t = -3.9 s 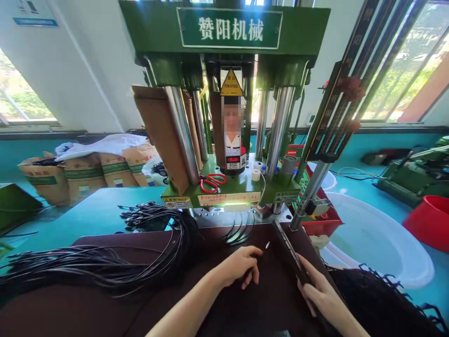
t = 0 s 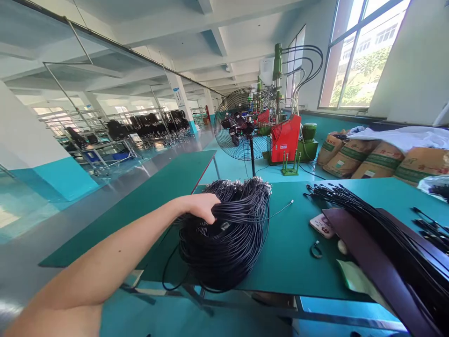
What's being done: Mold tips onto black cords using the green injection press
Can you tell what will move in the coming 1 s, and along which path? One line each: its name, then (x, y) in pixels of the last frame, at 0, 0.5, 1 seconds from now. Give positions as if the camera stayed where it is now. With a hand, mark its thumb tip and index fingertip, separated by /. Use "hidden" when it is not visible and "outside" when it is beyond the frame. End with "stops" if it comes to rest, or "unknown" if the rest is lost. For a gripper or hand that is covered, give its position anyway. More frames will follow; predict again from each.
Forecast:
bundle of metal-tipped black cords: (235, 208) (229, 233) (232, 204)
left hand: (210, 225)/(216, 223) (196, 260)/(218, 231) (206, 212)/(213, 206)

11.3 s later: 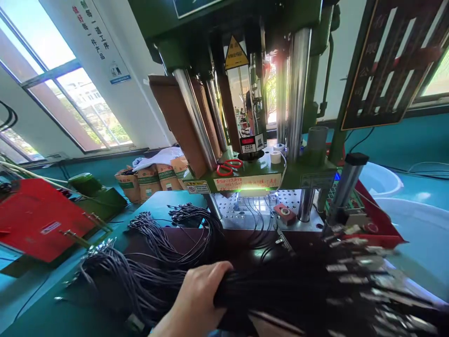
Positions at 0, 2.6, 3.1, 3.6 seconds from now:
bundle of metal-tipped black cords: (270, 292) (280, 296) (225, 282) (225, 282)
small bunch of black cords with molded tips: (261, 229) (261, 229) (255, 216) (255, 215)
left hand: (214, 298)/(232, 269) (280, 303)/(280, 284) (255, 218)/(247, 219) (259, 227)/(250, 223)

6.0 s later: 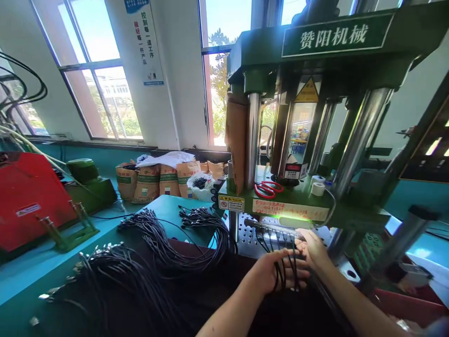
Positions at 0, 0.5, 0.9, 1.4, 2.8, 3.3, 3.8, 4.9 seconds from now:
metal mold bar with handle: (272, 230) (270, 237) (315, 255) (321, 267) stops
small bunch of black cords with molded tips: (281, 262) (274, 271) (191, 217) (190, 217) (205, 222) hidden hidden hidden
left hand: (285, 248)/(299, 255) (285, 278)/(285, 291) (192, 216)/(193, 218) (191, 209)/(195, 210) (286, 311)/(282, 316) (302, 306)/(307, 309) outside/(316, 315) (154, 232)/(168, 229)
right hand: (298, 229)/(298, 232) (298, 231)/(296, 238) (346, 259)/(344, 261) (341, 285)/(347, 283) (367, 310)/(361, 305) (298, 277)/(289, 280) (243, 290)/(243, 289) (189, 303)/(187, 310)

